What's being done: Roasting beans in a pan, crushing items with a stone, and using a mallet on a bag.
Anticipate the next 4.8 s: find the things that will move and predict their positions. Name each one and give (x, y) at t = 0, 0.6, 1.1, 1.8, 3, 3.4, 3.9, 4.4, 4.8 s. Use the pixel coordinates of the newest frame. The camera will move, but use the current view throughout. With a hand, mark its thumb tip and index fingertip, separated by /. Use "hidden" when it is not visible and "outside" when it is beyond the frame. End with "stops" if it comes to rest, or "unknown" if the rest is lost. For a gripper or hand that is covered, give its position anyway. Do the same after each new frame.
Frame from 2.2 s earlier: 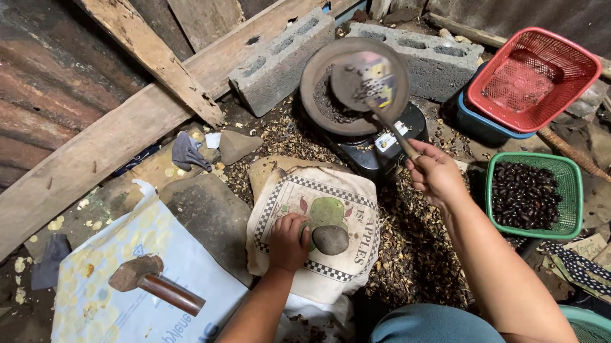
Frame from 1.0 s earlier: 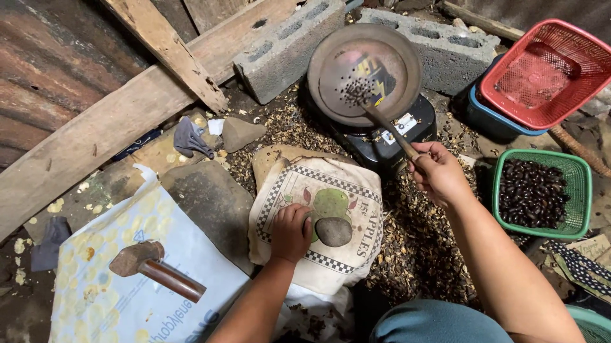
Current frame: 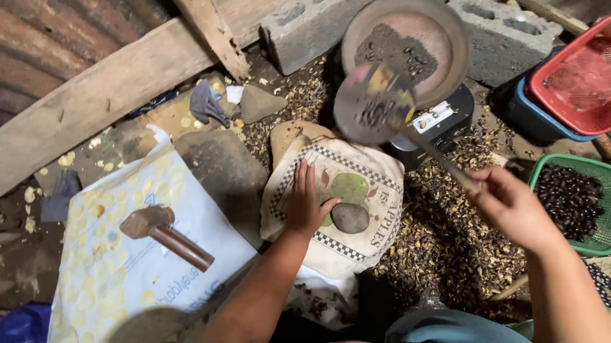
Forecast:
perforated metal skimmer with wooden handle: (390, 118) (400, 67) (385, 66) stops
round grey stone: (349, 217) (349, 217) (368, 196) (354, 177) (329, 185) (329, 181) (324, 187) (336, 187) (328, 177)
left hand: (340, 200)/(313, 166) (324, 198)/(328, 186) (338, 191)/(335, 183) (326, 188)/(324, 182) (317, 193)/(315, 175) (315, 187)/(312, 176) (317, 195)/(310, 174) (319, 193)/(316, 184) (313, 196)/(308, 178)
right hand: (475, 195)/(465, 182) (431, 130)/(448, 102) (364, 208)/(373, 185) (354, 186)/(356, 166) (328, 194)/(324, 172) (331, 192)/(328, 173) (325, 197)/(319, 175) (337, 202)/(332, 179) (327, 186)/(328, 162)

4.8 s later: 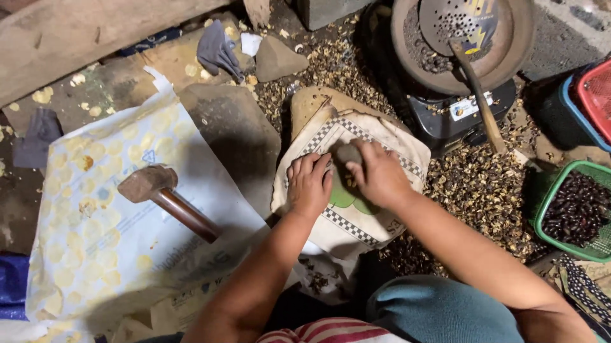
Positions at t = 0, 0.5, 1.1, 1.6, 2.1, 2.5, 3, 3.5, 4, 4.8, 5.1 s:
round grey stone: (347, 155) (358, 162) (346, 148) (342, 158) (336, 163) (336, 158) (327, 165) (333, 163) (328, 159) (376, 148) (377, 160)
left hand: (331, 174)/(329, 155) (338, 170)/(338, 161) (322, 165)/(326, 155) (333, 176)/(325, 156) (319, 179)/(320, 163) (317, 175)/(318, 166) (322, 178)/(313, 158) (319, 181)/(322, 174) (316, 169)/(313, 148) (332, 181)/(322, 156) (330, 181)/(322, 159)
right hand: (352, 167)/(356, 140) (362, 176)/(365, 153) (351, 161)/(357, 142) (346, 173)/(349, 146) (342, 181)/(339, 156) (341, 173)/(341, 150) (334, 183)/(331, 158) (339, 182)/(334, 160) (336, 175)/(333, 150) (378, 168)/(372, 142) (373, 204)/(377, 199)

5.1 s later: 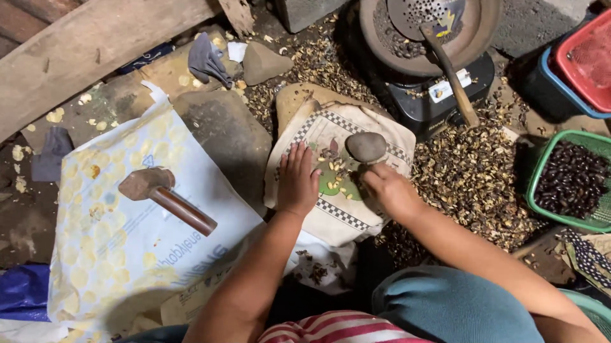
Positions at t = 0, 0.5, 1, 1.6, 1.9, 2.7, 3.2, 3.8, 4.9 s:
short-handled metal mallet: (162, 195) (162, 195) (162, 195) (162, 195) (162, 195) (162, 195) (162, 195) (162, 195) (121, 119)
handful of pale shelled kernels: (337, 177) (337, 177) (337, 177) (337, 177) (337, 177) (308, 197) (300, 191) (104, 152) (105, 219)
left hand: (320, 170)/(311, 149) (344, 187)/(341, 183) (322, 171)/(325, 166) (318, 175)/(319, 175) (329, 162)/(327, 161) (299, 180)/(306, 188) (301, 167)/(304, 169) (122, 113)/(141, 126) (215, 146)/(206, 126)
right hand: (363, 188)/(367, 183) (350, 203)/(350, 194) (353, 185)/(346, 185) (378, 169)/(378, 169) (383, 194)/(381, 185) (336, 176)/(334, 170) (334, 163)/(334, 158) (284, 149)/(276, 137) (185, 126)/(198, 126)

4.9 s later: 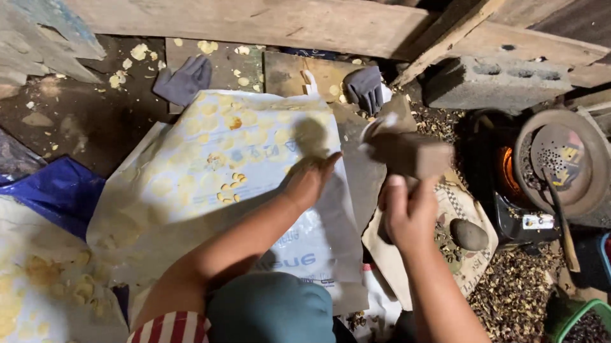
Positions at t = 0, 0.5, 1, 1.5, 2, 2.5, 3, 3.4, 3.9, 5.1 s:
short-handled metal mallet: (409, 160) (361, 159) (367, 160) (344, 162) (335, 175) (342, 169) (323, 185) (316, 182) (343, 179) (330, 162)
left hand: (327, 170)/(339, 152) (252, 173)/(250, 163) (316, 171)/(314, 163) (249, 171)/(247, 161) (242, 180)/(241, 164) (303, 183)/(302, 162) (261, 195)/(254, 174) (249, 184)/(242, 178) (294, 182)/(287, 179) (277, 168)/(273, 169)
right hand: (393, 175)/(400, 181) (353, 172)/(370, 173) (358, 178)/(372, 183) (338, 175)/(355, 181) (332, 187)/(350, 188) (337, 185)/(353, 190) (320, 199)/(340, 196) (316, 196)/(336, 195) (342, 195)/(347, 219) (330, 187)/(327, 191)

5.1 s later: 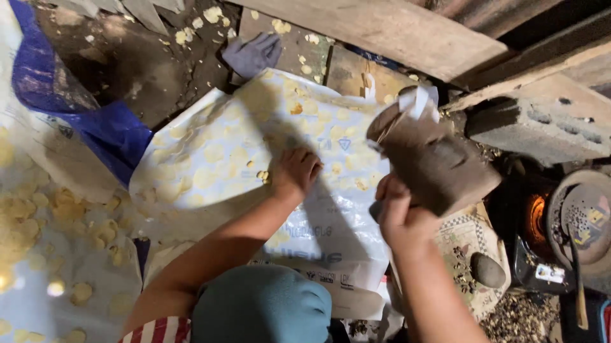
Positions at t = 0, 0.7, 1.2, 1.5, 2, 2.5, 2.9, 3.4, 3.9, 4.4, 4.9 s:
short-handled metal mallet: (428, 164) (391, 143) (322, 155) (338, 153) (420, 161) (329, 179) (416, 197) (305, 168) (313, 201) (331, 223) (330, 220)
left hand: (319, 167)/(316, 167) (309, 165)/(314, 146) (278, 180)/(279, 177) (279, 185)/(275, 176) (313, 180)/(308, 176) (274, 176)/(276, 170) (295, 178)/(297, 156) (260, 180)/(258, 175) (266, 164)/(254, 134) (266, 159)/(267, 151) (268, 182)/(273, 181)
right hand: (394, 190)/(395, 193) (375, 163)/(365, 180) (321, 176)/(336, 173) (330, 172)/(345, 171) (393, 188)/(383, 202) (321, 198)/(339, 192) (381, 208)/(373, 198) (304, 190)/(321, 183) (312, 218)/(329, 218) (332, 243)/(347, 230) (330, 238)/(345, 225)

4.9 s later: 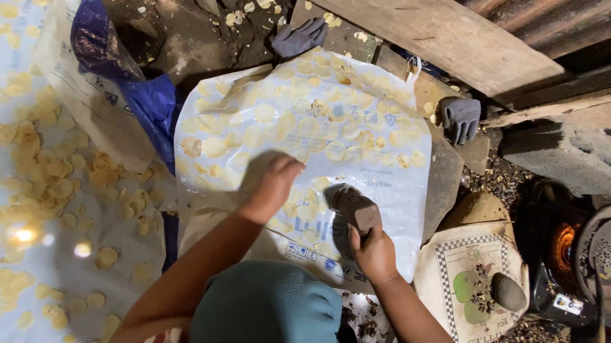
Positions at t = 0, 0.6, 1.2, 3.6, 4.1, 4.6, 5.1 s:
perforated metal skimmer with wooden handle: (598, 259) (598, 259) (598, 259) outside outside outside outside
short-handled metal mallet: (357, 212) (315, 177) (312, 172) (402, 218) stops
pale blue printed plastic bag: (305, 162) (308, 160) (313, 159) (382, 149) stops
left hand: (299, 168)/(303, 167) (267, 157)/(262, 128) (216, 101)/(198, 106) unknown
right hand: (353, 231)/(370, 220) (313, 196)/(333, 185) (313, 194)/(330, 189) outside outside outside outside

